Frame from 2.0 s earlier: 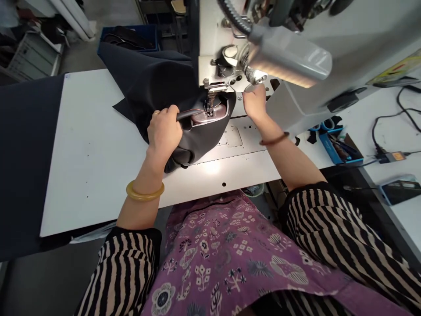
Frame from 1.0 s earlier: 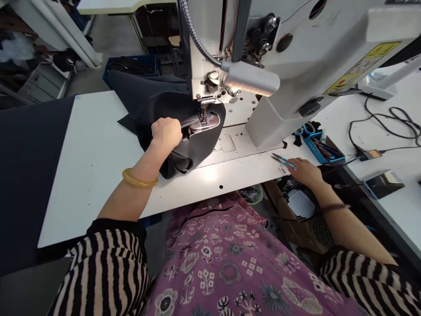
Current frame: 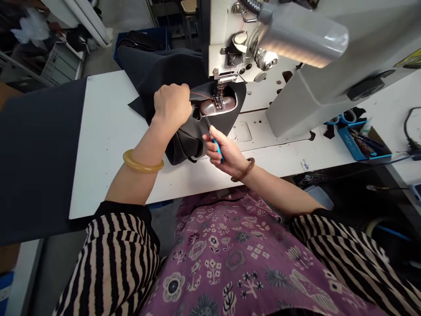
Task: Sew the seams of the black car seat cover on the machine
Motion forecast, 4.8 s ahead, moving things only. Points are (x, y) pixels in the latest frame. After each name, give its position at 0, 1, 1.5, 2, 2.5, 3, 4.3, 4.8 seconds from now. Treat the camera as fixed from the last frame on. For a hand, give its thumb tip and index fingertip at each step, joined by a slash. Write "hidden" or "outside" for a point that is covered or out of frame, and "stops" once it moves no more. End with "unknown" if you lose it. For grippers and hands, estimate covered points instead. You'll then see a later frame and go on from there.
black car seat cover: (179, 88) (179, 91) (174, 89) (173, 92) (174, 96) (179, 95) (176, 94) (185, 96)
blue thread snips: (214, 140) (205, 143) outside (292, 108) (273, 144) hidden (284, 145) (284, 145)
orange thread: (201, 95) (200, 100) (198, 101) (196, 102) (194, 103) (200, 84) (192, 107) hidden
left hand: (184, 99)/(184, 97) (183, 106)/(184, 104) (197, 113)/(191, 111) (176, 111)/(168, 106) (175, 119)/(181, 112) (179, 85)/(181, 84) (188, 123)/(188, 117) (191, 137)/(188, 133)
right hand: (206, 124)/(206, 139) (200, 130)/(202, 145) outside (386, 18)/(369, 36) (264, 143)/(264, 140) (234, 90)/(230, 90) (187, 105)/(181, 111) (201, 146)/(205, 151)

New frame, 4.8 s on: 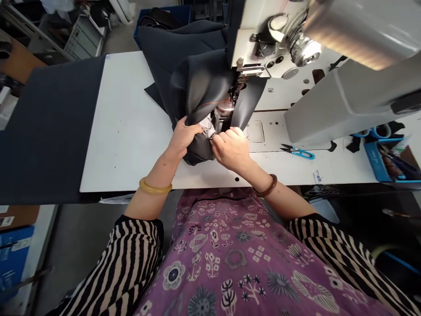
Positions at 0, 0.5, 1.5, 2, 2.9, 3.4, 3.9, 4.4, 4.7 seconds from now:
black car seat cover: (201, 86) (207, 86) (207, 89) (208, 89) (209, 99) (208, 88) (207, 85) (204, 86) (202, 87)
left hand: (201, 131)/(198, 126) (198, 130)/(193, 125) (203, 123)/(200, 120) (202, 124)/(198, 122) (209, 123)/(204, 117) (204, 123)/(199, 120) stops
right hand: (211, 141)/(213, 147) (205, 142)/(198, 134) (211, 127)/(209, 131) (227, 180)/(228, 183) (333, 153)/(329, 153) unknown

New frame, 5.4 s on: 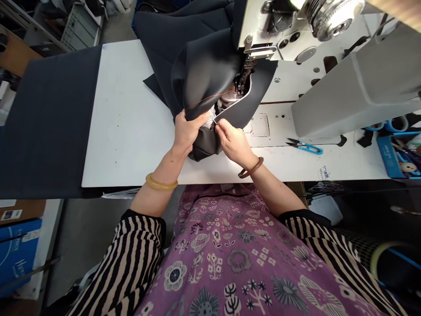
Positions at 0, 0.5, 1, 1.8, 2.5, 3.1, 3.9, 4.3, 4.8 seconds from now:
left hand: (212, 114)/(205, 110) (212, 115)/(206, 109) (208, 115)/(204, 111) (207, 113)/(203, 110) (206, 119)/(198, 118) (208, 114)/(203, 114) stops

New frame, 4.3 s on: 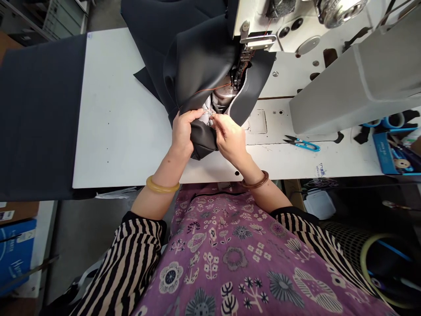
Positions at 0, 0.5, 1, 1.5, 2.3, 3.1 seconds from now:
right hand: (217, 122)/(208, 122) (217, 123)/(208, 122) (218, 120)/(208, 117) (217, 124)/(208, 122) (228, 113)/(223, 109) (220, 103)/(223, 115)

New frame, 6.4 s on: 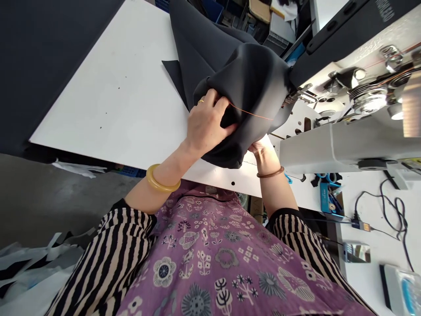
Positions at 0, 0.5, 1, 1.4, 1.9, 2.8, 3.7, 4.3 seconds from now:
black car seat cover: (230, 83) (232, 82) (237, 83) (242, 90) (250, 88) (248, 94) (257, 95) (254, 93)
orange thread: (250, 112) (253, 113) (245, 131) (227, 121) (231, 114) (238, 119) (251, 118) (250, 133)
thin metal hand needle: hidden hidden hidden (245, 125) hidden hidden (253, 130) (278, 132)
left hand: (239, 127)/(227, 111) (240, 127)/(229, 109) (240, 154)/(238, 123) (223, 128)/(223, 116) unknown

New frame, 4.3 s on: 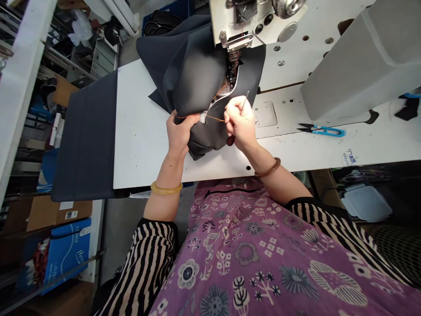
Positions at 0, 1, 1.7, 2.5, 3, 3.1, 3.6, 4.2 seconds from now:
black car seat cover: (197, 81) (197, 82) (197, 81) (192, 82) (190, 82) stops
orange thread: (216, 118) (206, 117) (206, 118) (203, 113) (209, 116) (212, 117) (210, 118) (218, 114)
right hand: (227, 102)/(231, 110) (207, 117)/(213, 126) (207, 118)/(211, 127) (208, 115)/(218, 128) (217, 113)/(222, 131) (215, 117)/(222, 132) (213, 117)/(221, 131) (225, 110)/(229, 131)

